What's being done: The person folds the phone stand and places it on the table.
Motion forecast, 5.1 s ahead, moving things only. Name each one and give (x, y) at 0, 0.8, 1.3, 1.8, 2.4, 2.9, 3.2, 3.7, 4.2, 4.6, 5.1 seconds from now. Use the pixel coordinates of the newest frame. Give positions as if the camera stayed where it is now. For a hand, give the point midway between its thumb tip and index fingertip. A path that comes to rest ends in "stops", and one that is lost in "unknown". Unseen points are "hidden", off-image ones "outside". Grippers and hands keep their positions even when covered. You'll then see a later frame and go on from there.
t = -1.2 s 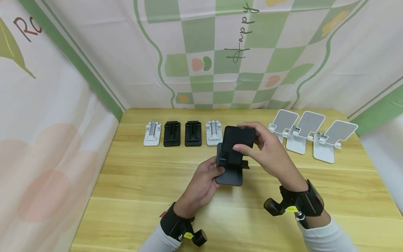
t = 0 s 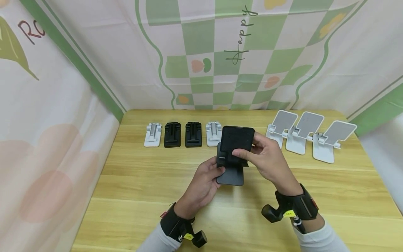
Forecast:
black folding phone stand: (233, 155) (234, 157) (234, 157) (235, 158) (235, 158) (234, 158) (234, 159) (232, 160) (229, 162) (225, 160) (224, 158)
right hand: (242, 144) (243, 144) (242, 141) (242, 141) (242, 141) (243, 137) (243, 138) (242, 141) (240, 147) (235, 152) (232, 157)

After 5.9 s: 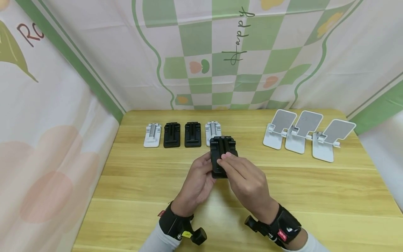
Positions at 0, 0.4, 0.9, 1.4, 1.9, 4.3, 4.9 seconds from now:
black folding phone stand: (222, 155) (223, 155) (221, 155) (222, 154) (223, 153) (156, 159) (148, 160)
left hand: (225, 154) (220, 150) (222, 151) (222, 151) (222, 152) (208, 149) (206, 149)
right hand: (229, 163) (227, 166) (240, 154) (239, 155) (238, 156) (164, 165) (157, 162)

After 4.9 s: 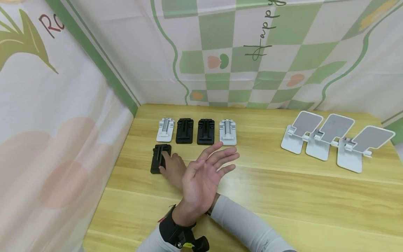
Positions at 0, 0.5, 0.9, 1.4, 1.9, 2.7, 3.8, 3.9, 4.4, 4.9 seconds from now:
white folding phone stand: (299, 132) (299, 132) (299, 132) (299, 132) (299, 135) (286, 142) (254, 168) stops
left hand: (221, 151) (223, 152) (222, 152) (227, 157) (229, 160) (234, 157) (252, 168) stops

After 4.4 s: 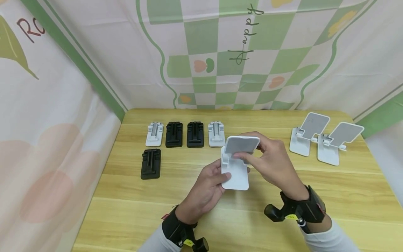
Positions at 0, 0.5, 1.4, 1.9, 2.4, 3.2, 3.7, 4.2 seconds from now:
white folding phone stand: (237, 162) (238, 162) (235, 164) (229, 165) (226, 167) (222, 162) (222, 160) (223, 159)
left hand: (238, 165) (240, 166) (240, 166) (237, 166) (235, 164) (229, 157) (227, 154) (222, 153)
right hand: (244, 149) (246, 147) (246, 145) (244, 147) (242, 155) (235, 170) (232, 171) (239, 166)

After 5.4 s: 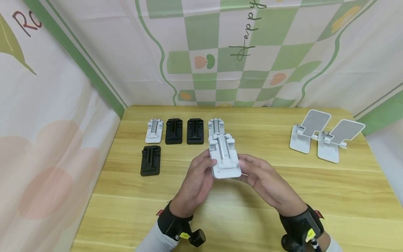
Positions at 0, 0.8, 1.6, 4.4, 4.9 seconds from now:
white folding phone stand: (224, 156) (230, 158) (228, 160) (173, 161) (173, 161)
left hand: (224, 152) (227, 158) (227, 161) (213, 153) (216, 157)

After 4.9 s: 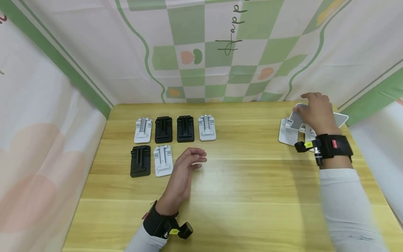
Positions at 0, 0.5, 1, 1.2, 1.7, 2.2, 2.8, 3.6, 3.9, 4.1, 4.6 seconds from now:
white folding phone stand: (294, 124) (293, 125) (292, 125) (283, 124) (247, 143) (231, 158) (227, 156) (224, 155) (225, 155) stops
left hand: (207, 154) (207, 155) (209, 155) (214, 153) (218, 152) (231, 161) (227, 160) (226, 159) (227, 159) stops
right hand: (305, 101) (304, 113) (303, 112) (294, 113) (259, 132) (237, 147) (231, 143) (231, 143) (231, 140) stops

